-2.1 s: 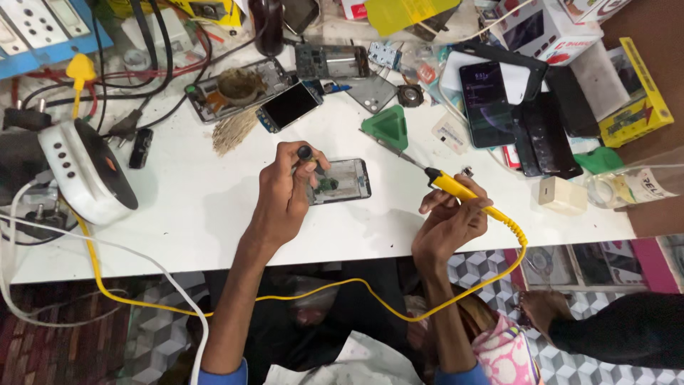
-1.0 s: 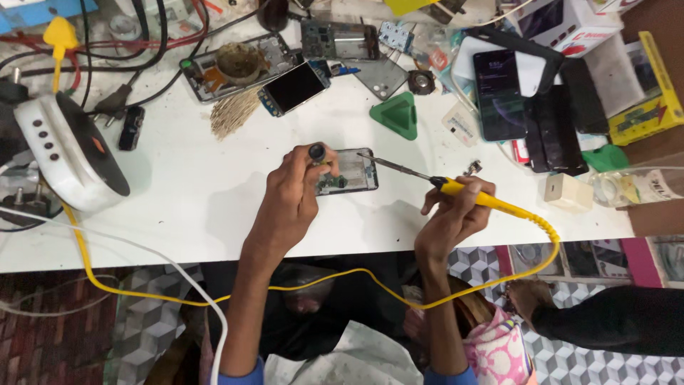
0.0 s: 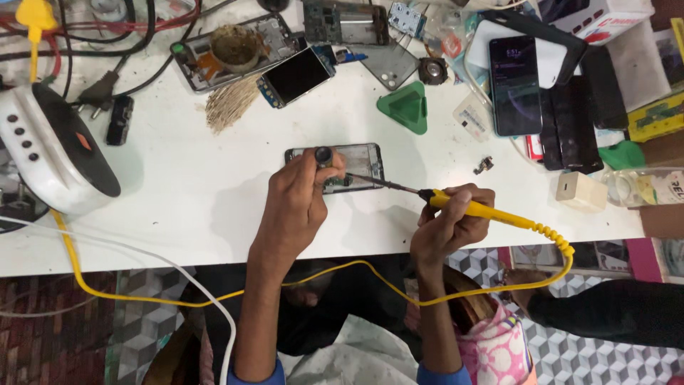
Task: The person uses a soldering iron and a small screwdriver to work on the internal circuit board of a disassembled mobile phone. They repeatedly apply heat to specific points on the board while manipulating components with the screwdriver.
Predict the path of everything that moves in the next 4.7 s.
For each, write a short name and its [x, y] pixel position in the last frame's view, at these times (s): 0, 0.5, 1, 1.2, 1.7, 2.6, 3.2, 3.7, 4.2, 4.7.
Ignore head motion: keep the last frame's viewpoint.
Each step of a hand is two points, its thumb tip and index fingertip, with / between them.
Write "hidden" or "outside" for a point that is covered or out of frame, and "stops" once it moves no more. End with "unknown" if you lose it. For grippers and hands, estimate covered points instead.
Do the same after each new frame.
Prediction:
yellow soldering iron: [445, 201] [441, 199] [441, 202] [449, 203] [446, 199] [442, 203] [433, 184] [432, 167] [433, 161] [406, 59]
left hand: [319, 173]/[326, 145] [317, 174]/[332, 151] [320, 175]/[335, 154] [317, 177]/[337, 156] [317, 177]/[337, 158] [321, 175]/[334, 162] [321, 178]/[330, 152] [323, 176]/[336, 164] [322, 175]/[333, 159] [316, 182]/[333, 168]
right hand: [469, 191]/[452, 196] [461, 188]/[447, 193] [458, 188]/[445, 194] [470, 192]/[454, 197] [464, 190]/[449, 195] [458, 191]/[442, 198] [422, 166]/[423, 181] [417, 165]/[415, 134] [416, 159]/[414, 150] [410, 61]/[409, 52]

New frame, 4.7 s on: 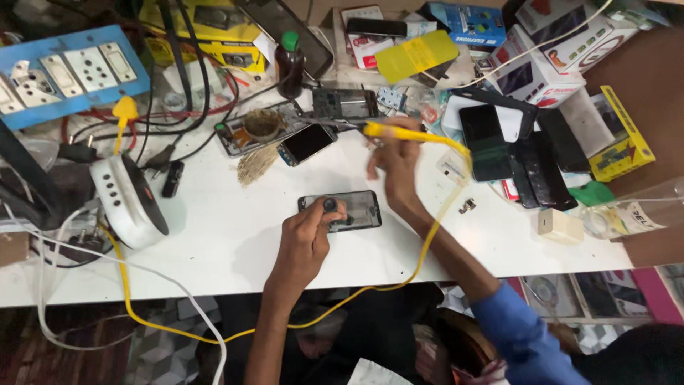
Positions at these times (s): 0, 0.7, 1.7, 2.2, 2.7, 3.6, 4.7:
yellow soldering iron: [387, 130] [319, 132] [439, 238] [439, 227] [433, 228] [434, 228] [399, 180]
right hand: [389, 131]/[389, 126] [317, 139]/[309, 125] [459, 228]/[444, 237] [460, 218]/[444, 227] [455, 217]/[440, 225] [456, 214]/[440, 227] [379, 182]/[379, 167]

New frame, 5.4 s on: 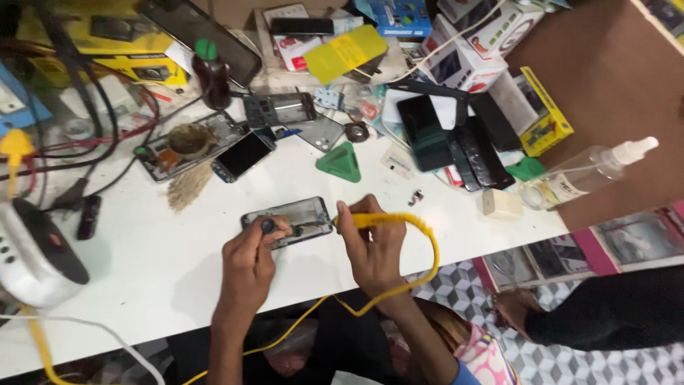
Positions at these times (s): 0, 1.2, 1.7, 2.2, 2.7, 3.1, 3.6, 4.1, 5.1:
yellow soldering iron: [357, 220] [347, 227] [375, 216] [368, 228] [391, 240] [370, 220] [374, 240] [381, 232] [371, 230]
small black-capped screwdriver: [268, 227] [265, 226] [230, 214] [238, 182] [241, 208] [269, 214] [243, 219] [237, 225] [247, 229]
opened phone with green circuit board: [291, 222] [268, 206] [269, 210] [272, 212] [287, 224] [280, 225] [276, 228] stops
left hand: [269, 230]/[283, 222] [258, 233]/[272, 217] [238, 209]/[250, 208] [238, 194]/[247, 173] [246, 209]/[258, 215] [267, 223]/[276, 215] [249, 220]/[259, 225] [245, 226]/[259, 228] [253, 232]/[261, 231]
right hand: [340, 209]/[347, 222] [340, 219]/[343, 224] [381, 212]/[377, 210] [376, 215]/[366, 222] [406, 226]/[393, 237] [379, 205]/[370, 214] [387, 224]/[376, 238] [405, 219]/[389, 229] [390, 212]/[374, 226]

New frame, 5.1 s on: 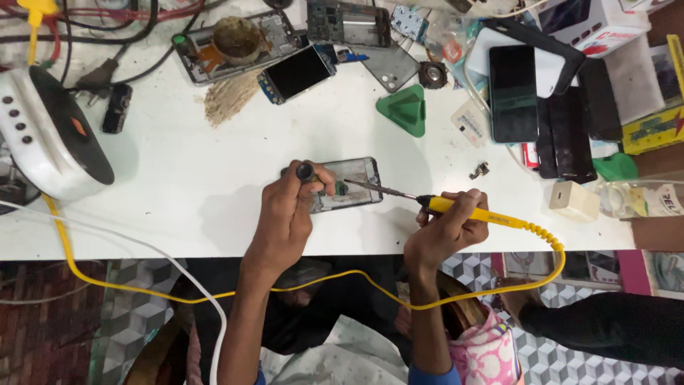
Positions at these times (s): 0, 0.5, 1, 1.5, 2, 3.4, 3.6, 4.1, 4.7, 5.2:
yellow soldering iron: [445, 205] [442, 208] [440, 216] [439, 215] [441, 213] [439, 219] stops
small black-capped screwdriver: [306, 173] [310, 181] [314, 184] [317, 185] [314, 182] [316, 184] stops
left hand: [313, 178]/[321, 179] [312, 186]/[327, 185] [318, 187]/[328, 188] [316, 190]/[332, 186] [313, 189]/[329, 184] [313, 194]/[329, 187] [313, 195]/[332, 187] [317, 193]/[332, 187] [314, 195]/[333, 188] [310, 196]/[332, 187]
right hand: [477, 191]/[448, 201] [476, 194]/[445, 204] [471, 204]/[444, 212] [471, 203]/[442, 210] [477, 203]/[446, 210] [477, 209]/[445, 212] [475, 208]/[442, 211] [474, 206]/[442, 211] [471, 210]/[437, 213] [473, 212]/[442, 213]

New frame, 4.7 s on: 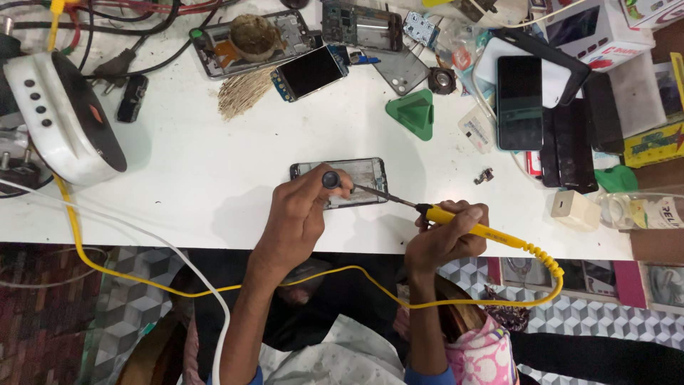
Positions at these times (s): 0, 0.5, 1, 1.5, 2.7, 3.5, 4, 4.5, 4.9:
yellow soldering iron: [444, 217] [443, 218] [444, 217] [439, 206] [458, 204] [483, 188] [463, 197] [468, 183] [470, 185]
small black-capped screwdriver: [331, 180] [332, 178] [330, 180] [331, 178] [331, 173] [320, 168] [324, 168] [331, 175] [332, 177]
opened phone with green circuit board: [343, 184] [343, 184] [343, 184] [343, 184] [343, 184] [358, 181] [352, 176] stops
left hand: [326, 188]/[346, 182] [323, 188]/[345, 180] [324, 191]/[342, 181] [320, 191]/[341, 183] [324, 187]/[345, 176] [323, 175]/[339, 163] [325, 175]/[342, 169] [329, 177]/[346, 170] [328, 182]/[350, 172]
right hand: [480, 209]/[445, 211] [482, 211]/[449, 211] [479, 207]/[446, 210] [468, 191]/[440, 200] [485, 187]/[454, 195] [481, 193]/[484, 180] [486, 194]/[462, 191] [490, 177]/[468, 175] [490, 179]/[468, 179]

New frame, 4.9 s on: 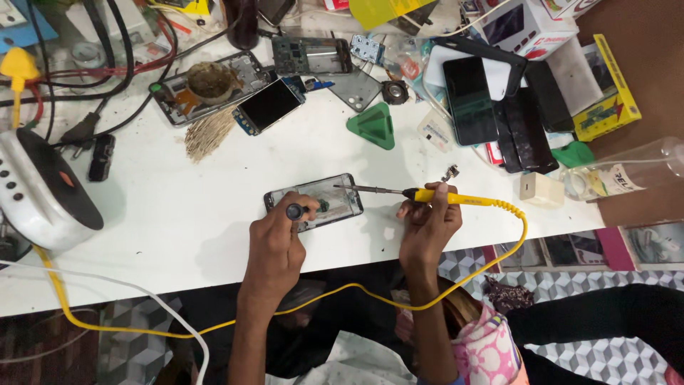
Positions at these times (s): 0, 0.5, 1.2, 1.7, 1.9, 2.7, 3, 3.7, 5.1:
small black-capped screwdriver: [295, 212] [287, 206] [282, 205] [285, 206] [283, 206] [285, 205] [286, 208] [276, 208] [277, 217]

